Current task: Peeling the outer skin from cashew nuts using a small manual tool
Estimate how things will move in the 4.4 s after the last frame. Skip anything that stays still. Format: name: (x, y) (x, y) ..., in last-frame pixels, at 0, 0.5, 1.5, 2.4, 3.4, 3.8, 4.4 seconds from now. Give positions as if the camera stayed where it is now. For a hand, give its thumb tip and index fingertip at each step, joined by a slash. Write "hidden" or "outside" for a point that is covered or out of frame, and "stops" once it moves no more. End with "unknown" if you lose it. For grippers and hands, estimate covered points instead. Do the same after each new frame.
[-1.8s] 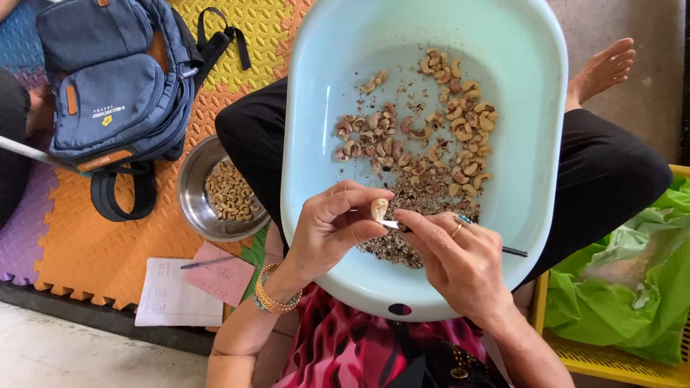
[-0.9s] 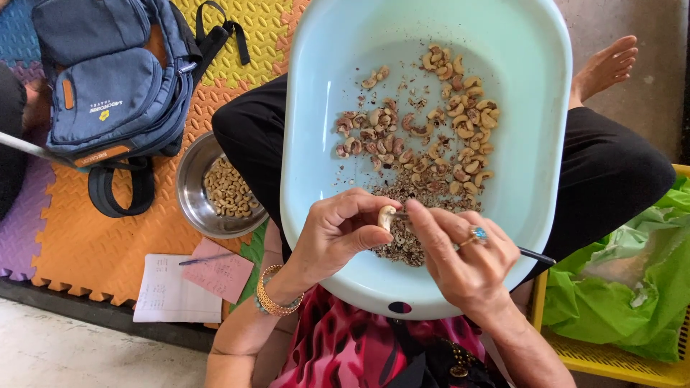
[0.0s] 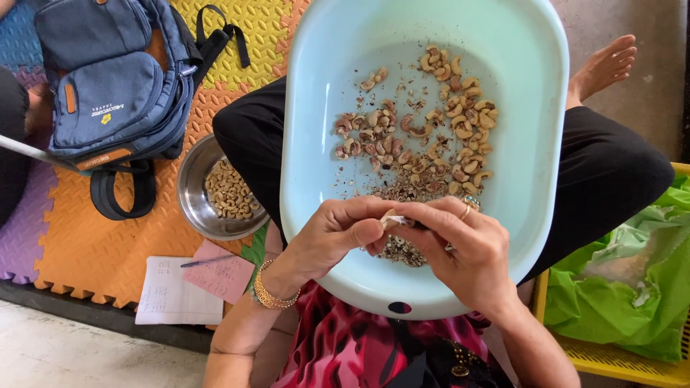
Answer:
small black-handled peeling knife: (408, 221) (442, 217) (400, 228) (401, 230) (401, 224) (402, 223) (416, 219)
cashew nut: (387, 219) (389, 213) (377, 212) (379, 213) (377, 207) (378, 208) (386, 212)
left hand: (376, 227)/(398, 208) (377, 221)/(393, 197) (380, 238)/(371, 204) (381, 236)/(374, 206) (367, 209)/(374, 194) (369, 201)/(376, 193) (375, 203)/(384, 195)
right hand: (405, 222)/(398, 207) (420, 215)/(414, 202) (404, 235)/(396, 217) (405, 240)/(398, 218) (404, 227)/(401, 211) (408, 223)/(401, 207) (408, 223)/(405, 205)

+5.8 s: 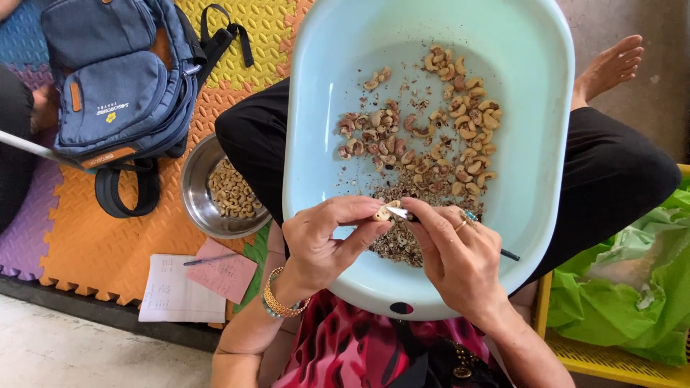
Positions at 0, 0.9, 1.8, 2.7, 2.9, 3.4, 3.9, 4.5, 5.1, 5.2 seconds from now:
small black-handled peeling knife: (411, 217) (413, 216) (424, 216) (399, 229) (398, 227) (399, 223) (401, 216) (428, 210) (427, 201) (428, 201)
cashew nut: (385, 212) (389, 209) (393, 226) (374, 217) (374, 217) (377, 216) (377, 211) (386, 214) (390, 210) (393, 212)
left hand: (383, 223)/(375, 208) (384, 223)/(382, 212) (395, 240)/(393, 215) (380, 240)/(382, 202) (379, 239)/(380, 201) (381, 241)/(383, 203) (377, 232)/(382, 199) (371, 206)/(385, 208) (375, 205)/(387, 201) (380, 212)/(393, 202)
right hand: (418, 219)/(407, 200) (419, 217)/(408, 200) (407, 214)/(403, 210) (405, 231)/(393, 220) (403, 229)/(393, 219) (403, 223)/(397, 211) (414, 220)/(404, 203) (404, 214)/(395, 212) (404, 206)/(398, 204) (406, 206)/(399, 204)

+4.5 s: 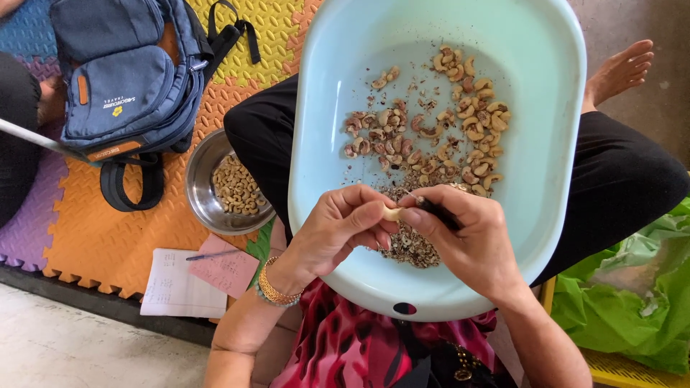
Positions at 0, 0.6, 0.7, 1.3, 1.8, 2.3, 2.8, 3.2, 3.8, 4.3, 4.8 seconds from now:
small black-handled peeling knife: (436, 210) (435, 202) (435, 201) (416, 212) (422, 207) (417, 219) (415, 217) (418, 206) (418, 225) (417, 213) (414, 224)
cashew nut: (392, 213) (397, 209) (400, 211) (394, 196) (394, 201) (394, 202) (392, 202) (402, 231) (386, 214) (400, 231) (388, 209)
left hand: (378, 204)/(391, 208) (381, 204)/(394, 200) (386, 211)/(399, 201) (383, 208)/(388, 189) (380, 207)/(390, 193) (383, 216)/(392, 200) (383, 216)/(389, 200) (392, 241)/(399, 224) (388, 231)/(391, 212) (399, 245)/(402, 226) (379, 218)/(388, 205)
right hand: (411, 214)/(403, 211) (412, 206)/(405, 204) (413, 206)/(407, 204) (420, 213)/(409, 196) (427, 210)/(415, 197) (420, 220)/(417, 204) (418, 220)/(416, 203) (425, 209)/(414, 196) (422, 228)/(418, 211) (423, 223)/(416, 200) (421, 228)/(416, 209)

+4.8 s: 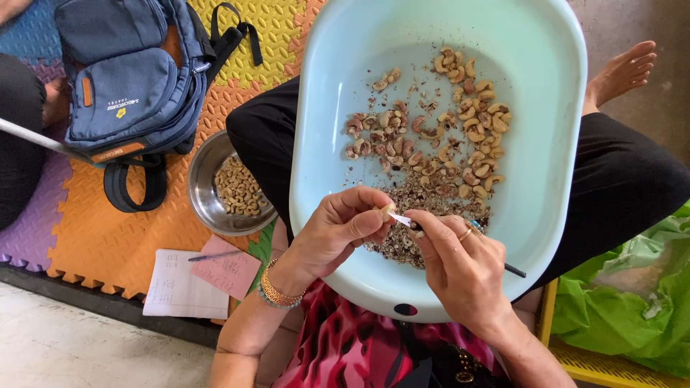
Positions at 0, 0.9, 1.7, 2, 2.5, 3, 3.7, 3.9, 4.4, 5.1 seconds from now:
small black-handled peeling knife: (414, 225) (511, 221) (594, 238) (596, 237) (585, 224) (481, 201) (471, 197) (443, 208) (436, 209) (427, 210)
cashew nut: (387, 211) (224, 167) hidden hidden hidden hidden hidden hidden hidden hidden
cashew nut: hidden hidden hidden hidden (454, 62) (440, 181) (426, 207) (417, 189) (416, 184) (403, 190)
left hand: (379, 220)/(387, 207) (225, 180)/(215, 165) (414, 129)/(427, 120) (437, 84)/(447, 96) (440, 70)/(442, 65) (431, 190)/(432, 172) (409, 205)/(413, 198) (401, 196)/(405, 189) (400, 198)/(402, 187) (391, 205)/(390, 196)
right hand: (421, 230)/(415, 211) (496, 215)/(488, 198) (606, 235)/(574, 220) (612, 234)/(576, 219) (596, 223)/(564, 207) (452, 201)/(463, 170) (460, 202)/(446, 192) (448, 210)/(439, 197) (440, 210)/(432, 196) (434, 211)/(427, 193)

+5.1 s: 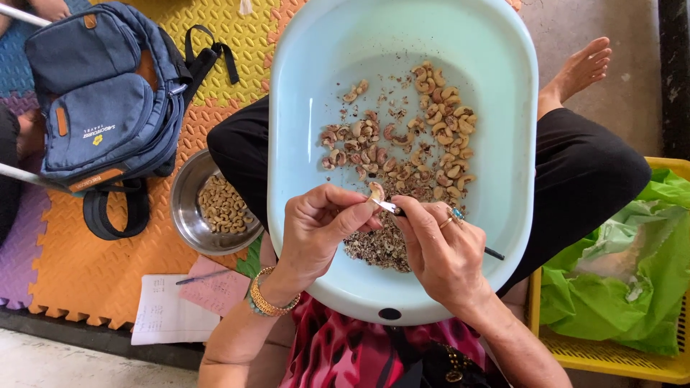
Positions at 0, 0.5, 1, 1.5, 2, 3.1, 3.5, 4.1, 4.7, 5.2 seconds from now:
small black-handled peeling knife: (398, 211) (407, 202) (409, 212) (397, 214) (394, 214) (379, 217) (386, 216) (385, 217) (397, 212) (398, 219)
cashew nut: (375, 194) (381, 207) (373, 204) (371, 197) (370, 198) (356, 210) (359, 207) (359, 210) (370, 219) (366, 214)
left hand: (365, 210)/(364, 201) (371, 220)/(369, 209) (372, 223)/(372, 203) (366, 212)/(370, 195) (365, 215)/(367, 200) (351, 225)/(352, 213) (353, 222)/(354, 208) (353, 221)/(358, 211) (363, 231)/(372, 218) (365, 224)/(365, 212)
right hand: (404, 212)/(396, 196) (411, 203)/(401, 194) (398, 212)/(390, 196) (403, 214)/(391, 197) (402, 212)/(393, 198) (391, 216)/(376, 203) (396, 219)/(382, 199) (397, 217)/(384, 199) (402, 214)/(386, 204) (407, 220)/(390, 204)

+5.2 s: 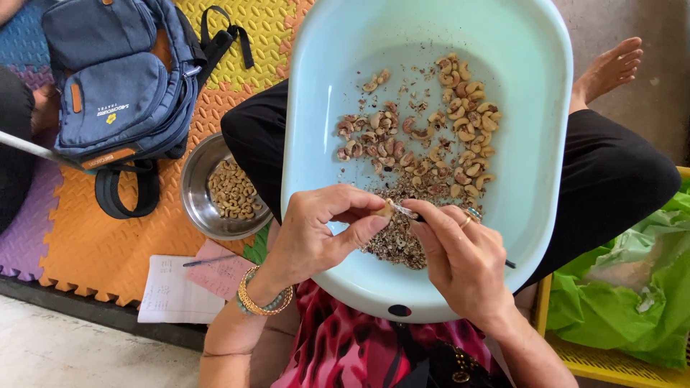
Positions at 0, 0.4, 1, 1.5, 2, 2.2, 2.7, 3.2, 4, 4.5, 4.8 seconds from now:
small black-handled peeling knife: (416, 217) (407, 218) (403, 213) (411, 214) (409, 214) (416, 204) (413, 218) (413, 215) (410, 219) (413, 208) (434, 205)
cashew nut: (384, 210) (381, 203) (379, 203) (385, 199) (387, 197) (392, 209) (390, 202) (388, 204) (380, 209) (393, 223) (391, 213)
left hand: (382, 221)/(382, 208) (381, 219)/(377, 205) (376, 218)/(373, 208) (377, 211)/(383, 202) (380, 209)/(384, 199) (384, 222)/(388, 211) (385, 220)/(389, 203) (384, 218)/(389, 200) (379, 217)/(383, 207) (390, 232)/(397, 220) (385, 225)/(393, 212)
right hand: (425, 218)/(409, 201) (416, 217)/(403, 200) (414, 214)/(402, 198) (416, 217)/(407, 198) (417, 217)/(406, 198) (423, 207)/(412, 188) (419, 220)/(416, 201) (419, 217)/(417, 198) (422, 220)/(413, 206) (425, 207)/(410, 195) (438, 205)/(426, 193)

